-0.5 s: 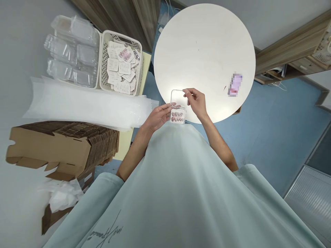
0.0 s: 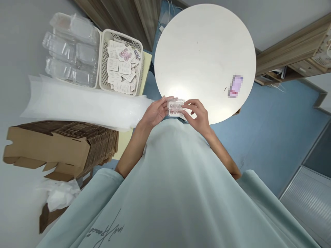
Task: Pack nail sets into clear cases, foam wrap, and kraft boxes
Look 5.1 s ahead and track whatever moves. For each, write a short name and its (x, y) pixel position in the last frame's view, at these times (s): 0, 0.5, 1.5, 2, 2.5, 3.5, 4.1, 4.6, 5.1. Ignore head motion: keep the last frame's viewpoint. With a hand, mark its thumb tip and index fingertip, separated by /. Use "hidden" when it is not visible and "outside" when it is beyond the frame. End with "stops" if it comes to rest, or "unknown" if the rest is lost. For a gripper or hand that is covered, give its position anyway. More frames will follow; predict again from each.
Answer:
clear plastic hinged case: (176, 107) (175, 104) (174, 100) stops
card of pink press-on nails: (176, 109) (175, 105) (174, 101) stops
left hand: (168, 95)/(175, 98) (170, 98)/(173, 94) (170, 105)/(167, 98) (170, 104)/(166, 99) (168, 103)/(167, 101) (166, 107)/(166, 102) (126, 112)/(121, 107) (124, 115)/(127, 113) (131, 114)/(135, 114)
right hand: (181, 111)/(179, 107) (179, 111)/(184, 107) (178, 106)/(180, 113) (177, 107)/(178, 113) (176, 105)/(177, 107) (175, 107)/(175, 109) (156, 109)/(157, 110) (151, 111)/(150, 111) (144, 106)/(149, 104)

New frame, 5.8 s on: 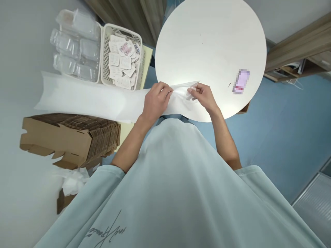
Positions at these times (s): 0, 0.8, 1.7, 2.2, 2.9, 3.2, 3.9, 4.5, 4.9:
white foam wrap sheet: (122, 102) (212, 65) (196, 82) (202, 89) (206, 84) (205, 81) (200, 81) stops
left hand: (172, 91)/(173, 92) (226, 66)/(226, 69) (187, 112)/(191, 106) (187, 129)/(189, 122) (195, 123)/(196, 115) (196, 118)/(197, 110) (193, 104)/(192, 97) (191, 107)/(193, 100) (174, 103)/(175, 94)
right hand: (186, 87)/(189, 91) (246, 83)/(234, 81) (210, 116)/(210, 118) (203, 126)/(203, 128) (207, 124)/(208, 126) (213, 118)/(215, 119) (208, 110)/(210, 112) (205, 109)/(206, 107) (197, 114)/(197, 108)

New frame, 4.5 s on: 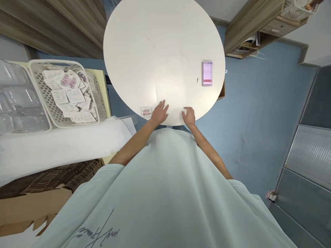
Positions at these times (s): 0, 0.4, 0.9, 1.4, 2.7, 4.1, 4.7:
clear plastic hinged case: (146, 112) (147, 111) (153, 109) (168, 108) (163, 109) hidden hidden
card of pink press-on nails: (146, 112) (147, 111) (154, 109) (168, 108) (163, 109) hidden hidden
white foam wrap sheet: (170, 83) (172, 83) (172, 83) (172, 83) (164, 79) (161, 81) (165, 82)
left hand: (169, 114)/(168, 106) (150, 116)/(148, 106) (154, 115)/(152, 105) (171, 114)/(168, 103) (159, 107)/(159, 105) (159, 111)/(158, 110) (174, 122)/(171, 109)
right hand: (183, 111)/(183, 108) (178, 118)/(176, 112) (176, 115)/(177, 110) (184, 115)/(186, 111) (167, 114)/(166, 115) (168, 108)/(170, 109) (169, 108)/(172, 111)

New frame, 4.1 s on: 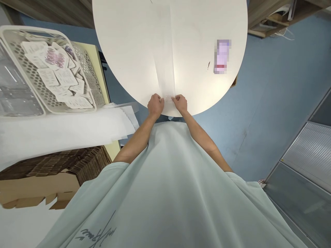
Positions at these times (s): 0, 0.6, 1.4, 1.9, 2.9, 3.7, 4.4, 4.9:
white foam wrap sheet: (165, 62) (169, 64) (168, 65) (167, 63) (169, 59) (167, 71) (168, 70) (168, 87)
left hand: (161, 99)/(161, 98) (177, 113)/(175, 98) (169, 105)/(173, 96) (169, 96)/(166, 96) (169, 91)/(171, 84) (167, 96)/(165, 98) (170, 94)/(171, 83) (173, 112)/(171, 99)
right hand: (172, 97)/(174, 98) (173, 97)/(176, 101) (180, 103)/(174, 96) (175, 94)/(174, 94) (173, 96)/(168, 88) (176, 92)/(174, 91) (175, 96)/(170, 85) (175, 109)/(171, 101)

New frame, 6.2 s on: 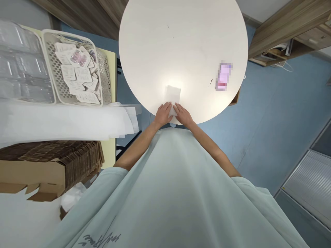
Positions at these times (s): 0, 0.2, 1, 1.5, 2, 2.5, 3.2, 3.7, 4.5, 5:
white foam wrap sheet: (173, 101) (172, 105) (172, 99) (171, 104) (159, 98) (146, 94) stops
kraft cardboard box blank: (30, 178) (30, 178) (30, 178) (30, 178) (30, 178) (30, 178) (30, 178) (30, 178) (30, 178) (22, 179)
left hand: (171, 115)/(173, 104) (169, 120)/(172, 109) (169, 103)/(166, 98) (167, 108)/(163, 104) (156, 101)/(153, 97) (147, 100)/(149, 97) (145, 126)/(145, 122) (128, 139)/(126, 134) (69, 170)/(65, 168) (59, 172)/(69, 167)
right hand: (178, 115)/(172, 105) (176, 120)/(173, 111) (178, 103)/(178, 98) (177, 109)/(176, 107) (163, 103)/(163, 102) (155, 104)/(154, 100) (167, 118)/(164, 115) (155, 124)/(153, 121) (88, 168)/(91, 161) (79, 169)/(68, 164)

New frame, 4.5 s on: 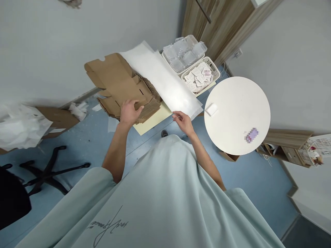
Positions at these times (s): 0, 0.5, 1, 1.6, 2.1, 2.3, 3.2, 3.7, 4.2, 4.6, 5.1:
kraft cardboard box blank: (116, 84) (116, 85) (119, 86) (170, 76) (244, 107) (251, 111) (229, 124) (227, 122) (227, 126) stops
left hand: (143, 106)/(140, 103) (138, 102)/(141, 105) (137, 104)/(141, 104) (159, 91)/(167, 83) (228, 117)/(235, 118) (231, 123)/(236, 125) (213, 131)/(215, 129) (213, 129)/(213, 130) (212, 128)/(215, 124) (215, 126)/(217, 123) (217, 130)/(215, 127)
right hand: (173, 115)/(171, 114) (153, 111)/(149, 103) (155, 115)/(152, 104) (205, 104)/(194, 104) (260, 127)/(250, 127) (260, 132)/(252, 132) (237, 137)/(236, 135) (228, 126)/(232, 123) (219, 138)/(229, 128) stops

